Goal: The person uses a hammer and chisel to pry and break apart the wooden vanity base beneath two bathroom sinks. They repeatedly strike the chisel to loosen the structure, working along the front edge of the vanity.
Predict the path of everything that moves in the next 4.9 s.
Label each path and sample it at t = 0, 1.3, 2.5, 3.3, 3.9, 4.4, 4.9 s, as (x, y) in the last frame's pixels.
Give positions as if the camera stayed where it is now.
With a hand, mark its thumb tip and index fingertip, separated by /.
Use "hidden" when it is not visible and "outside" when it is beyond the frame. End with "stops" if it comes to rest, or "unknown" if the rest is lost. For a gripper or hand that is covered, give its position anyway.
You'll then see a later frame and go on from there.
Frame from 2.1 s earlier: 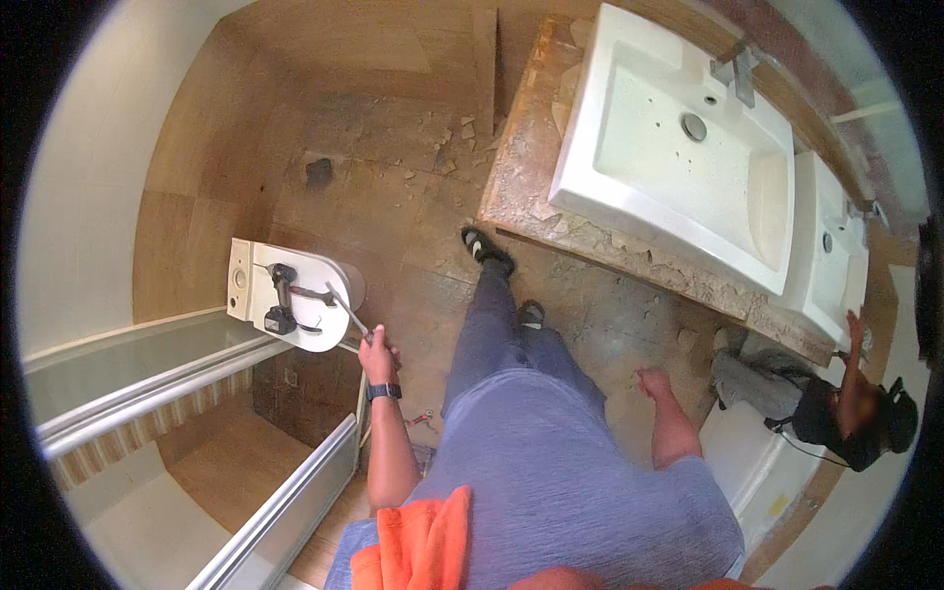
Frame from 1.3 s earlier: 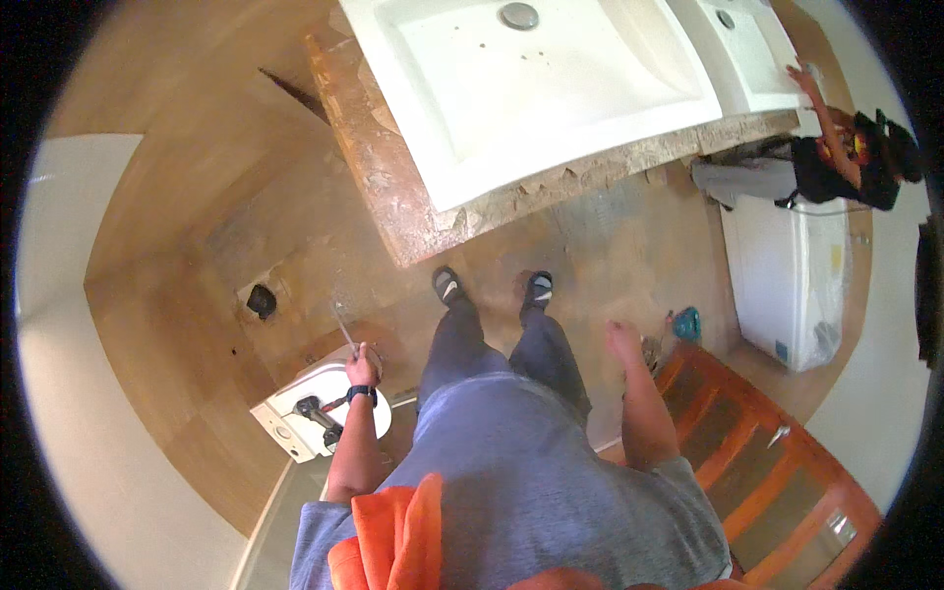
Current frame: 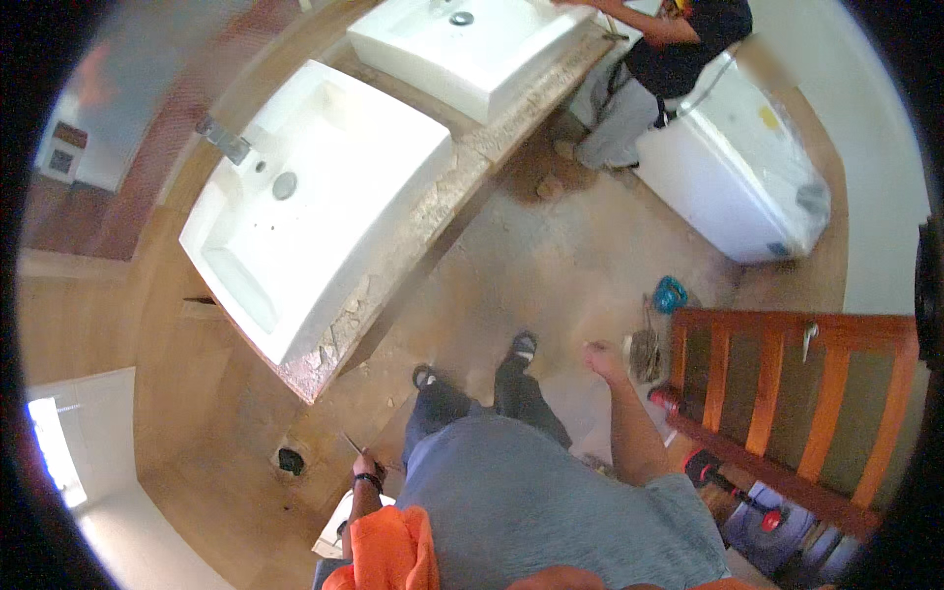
long chisel with brown handle: (358, 450) (389, 420) (463, 218) (478, 122) (484, 38) stops
left hand: (360, 444)/(370, 453) (398, 420)/(397, 427) (472, 242)/(469, 247) (477, 140)/(469, 133) (427, 116)/(392, 127) (422, 131)/(387, 144) (421, 125)/(387, 141)
right hand: (584, 346)/(587, 353) (532, 296)/(544, 304) (503, 239)/(498, 233) (500, 141)/(501, 133) (529, 55)/(517, 42) (520, 55)/(512, 44) (513, 60)/(510, 45)

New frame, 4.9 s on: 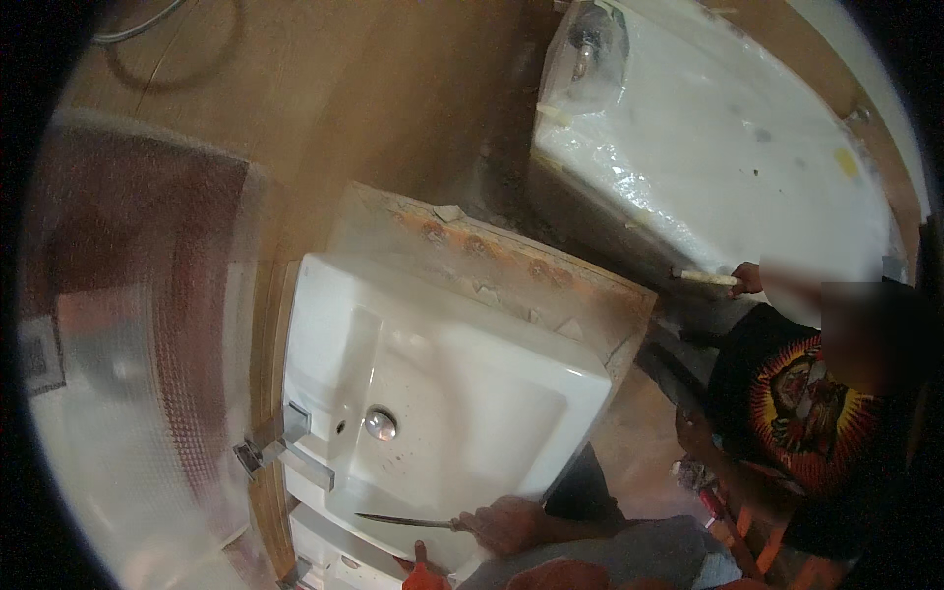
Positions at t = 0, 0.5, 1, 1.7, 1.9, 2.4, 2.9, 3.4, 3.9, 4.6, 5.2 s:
long chisel with brown handle: (431, 524) (423, 531) (446, 589) outside (528, 579) (506, 566) (500, 572) (499, 557) (494, 559) (488, 583) (495, 575)
hammer with pale wooden handle: (708, 277) (708, 277) (708, 277) (710, 295) (708, 308) (591, 434) (609, 463) (582, 483) (541, 504) (504, 520) (521, 534)
left hand: (421, 542)/(399, 540) (439, 552)/(417, 533) outside/(461, 582) (510, 589)/(513, 584) (517, 576)/(522, 569) (510, 568)/(517, 561) (498, 574)/(509, 567) (498, 561)/(505, 551) (493, 560)/(502, 552) outside/(512, 587) (519, 574)/(515, 574)
right hand: (478, 533)/(465, 515) (471, 543)/(458, 525) (604, 510)/(616, 490) (689, 430)/(699, 407) (670, 445)/(680, 431) (583, 550)/(598, 536) outside/(584, 578) (562, 588)/(572, 579) outside/(544, 584) outside/(513, 589) outside

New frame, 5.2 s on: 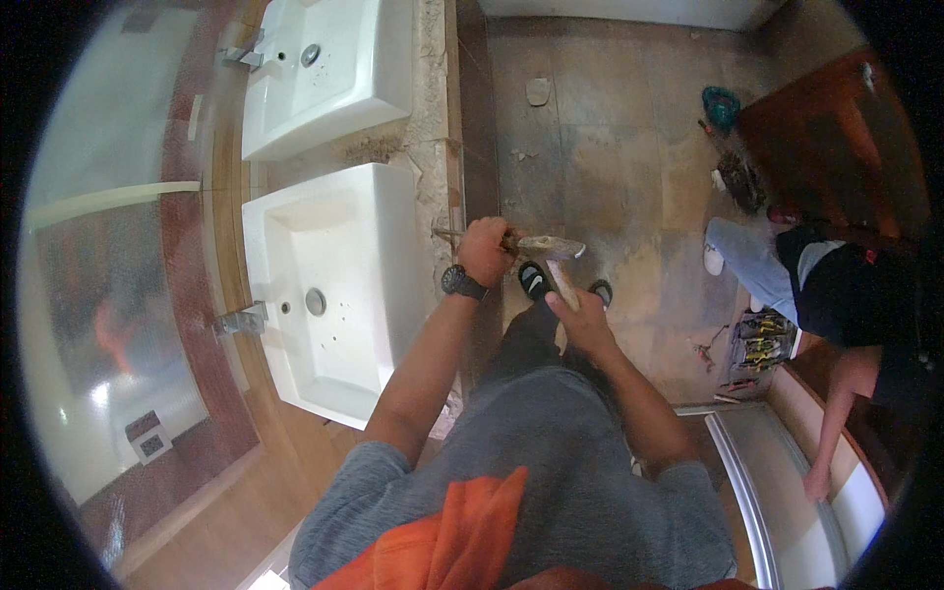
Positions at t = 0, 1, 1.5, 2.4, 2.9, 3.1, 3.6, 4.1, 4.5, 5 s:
hammer with pale wooden handle: (562, 282) (557, 283) (564, 284) (559, 283) (594, 281) (569, 278) (560, 282) (586, 281) (555, 282) (584, 276)
right hand: (549, 298)/(558, 302) (541, 292)/(549, 311) (549, 288)/(556, 307) (547, 287)/(553, 304) (570, 276)/(567, 300) (555, 282)/(560, 304) (551, 284)/(555, 301) (563, 280)/(561, 300) (540, 292)/(544, 308) (556, 280)/(553, 296)

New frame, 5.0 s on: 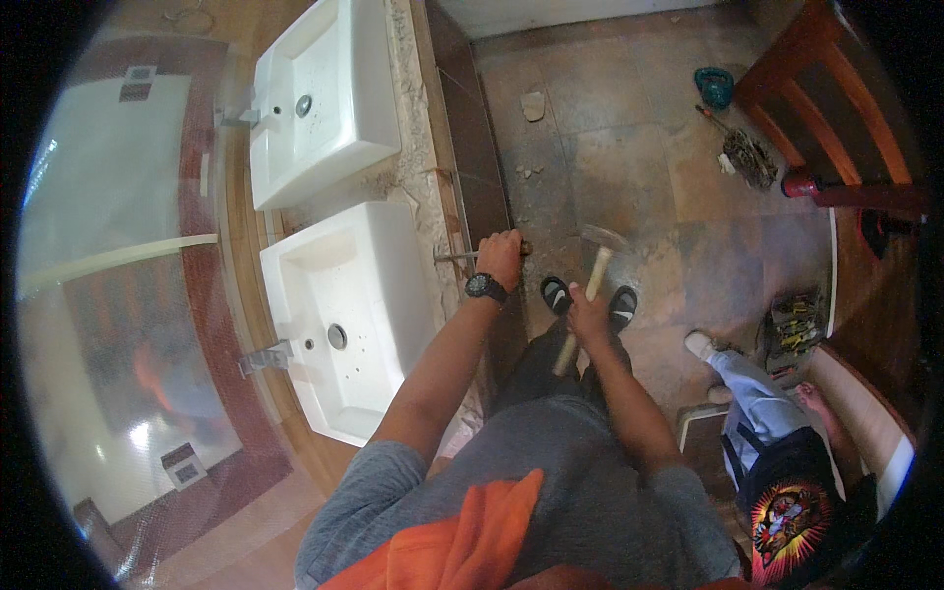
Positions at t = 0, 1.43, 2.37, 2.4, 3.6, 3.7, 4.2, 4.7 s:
long chisel with brown handle: (481, 254) (480, 253) (494, 254) (501, 264) (473, 276) (481, 276) (501, 259) (458, 260)
hammer with pale wooden handle: (593, 283) (584, 283) (668, 316) (669, 316) (668, 301) (671, 299) (658, 307) (649, 314)
left hand: (517, 250)/(515, 244) (514, 254)/(514, 245) (537, 264)/(535, 262) (544, 276)/(541, 274) (478, 245)/(480, 260) (482, 246)/(479, 262) (526, 251)/(517, 260) (490, 248)/(483, 259)
right hand: (564, 290)/(565, 307) (561, 294)/(563, 306) (650, 326)/(663, 342) (651, 327)/(664, 343) (651, 319)/(676, 328) (654, 316)/(677, 326) (641, 323)/(663, 331) (633, 329)/(655, 337)

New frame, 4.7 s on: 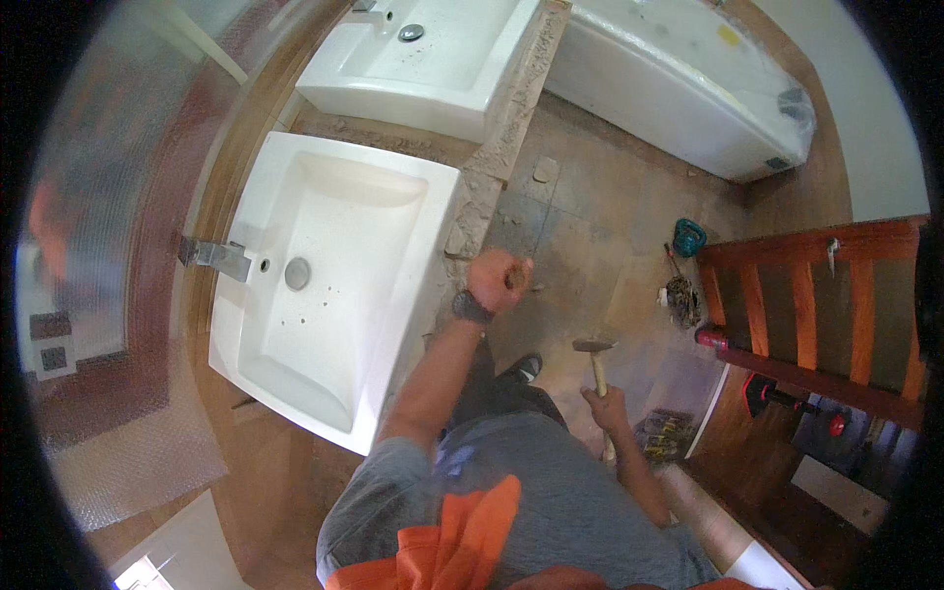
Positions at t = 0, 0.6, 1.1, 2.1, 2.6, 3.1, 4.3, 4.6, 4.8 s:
long chisel with brown handle: (497, 271) (503, 252) (504, 305) (505, 254) (506, 237) (507, 225) stops
hammer with pale wooden handle: (600, 382) (594, 377) (591, 358) (570, 361) (577, 360) (582, 299) (571, 294) (573, 291) (567, 288)
left hand: (533, 278)/(522, 283) (552, 267)/(537, 266) (553, 314)/(537, 313) (545, 268)/(530, 270) (549, 254)/(532, 255) (547, 237)/(538, 232) (533, 234)/(533, 227) stops
right hand: (584, 389)/(597, 401) (578, 383)/(590, 395) (575, 367)/(583, 378) (558, 369)/(561, 376) (562, 367)/(567, 376) (569, 292)/(566, 311) (559, 280)/(549, 302) stops

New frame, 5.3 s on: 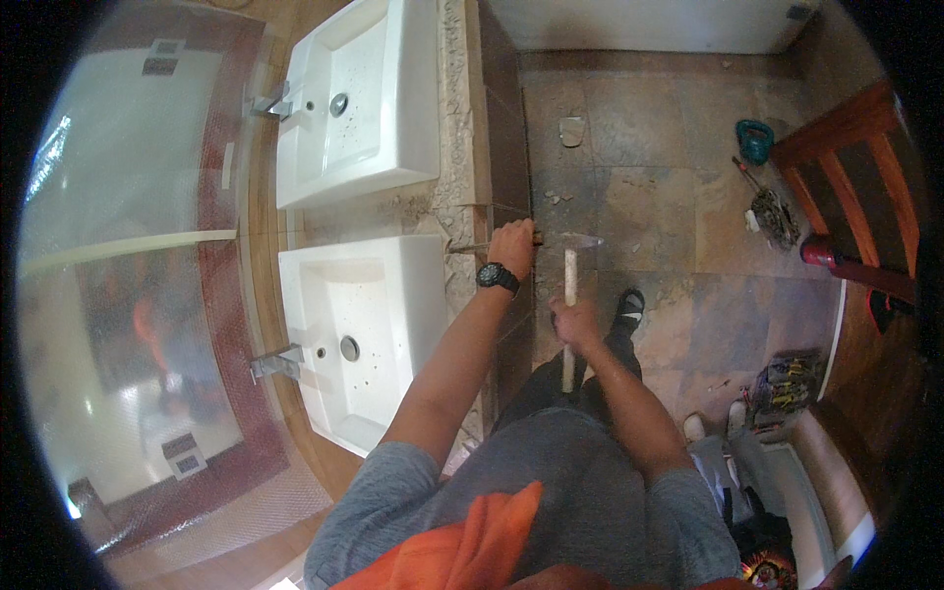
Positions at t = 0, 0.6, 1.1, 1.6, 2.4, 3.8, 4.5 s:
long chisel with brown handle: (493, 245) (492, 246) (490, 247) (491, 248) (495, 244) (494, 246) (496, 266)
hammer with pale wooden handle: (571, 294) (568, 293) (596, 288) (586, 287) (569, 293) (596, 289) (640, 309)
left hand: (528, 237)/(527, 234) (526, 239)/(528, 233) (526, 236)/(527, 233) (524, 239)/(525, 236) (527, 237)/(528, 233) (524, 239)/(525, 235) (551, 272)/(532, 270)
right hand: (563, 288)/(570, 311) (571, 286)/(575, 306) (571, 287)/(573, 307) (569, 288)/(573, 306) (566, 293)/(569, 310) (575, 285)/(579, 304) (622, 308)/(627, 322)

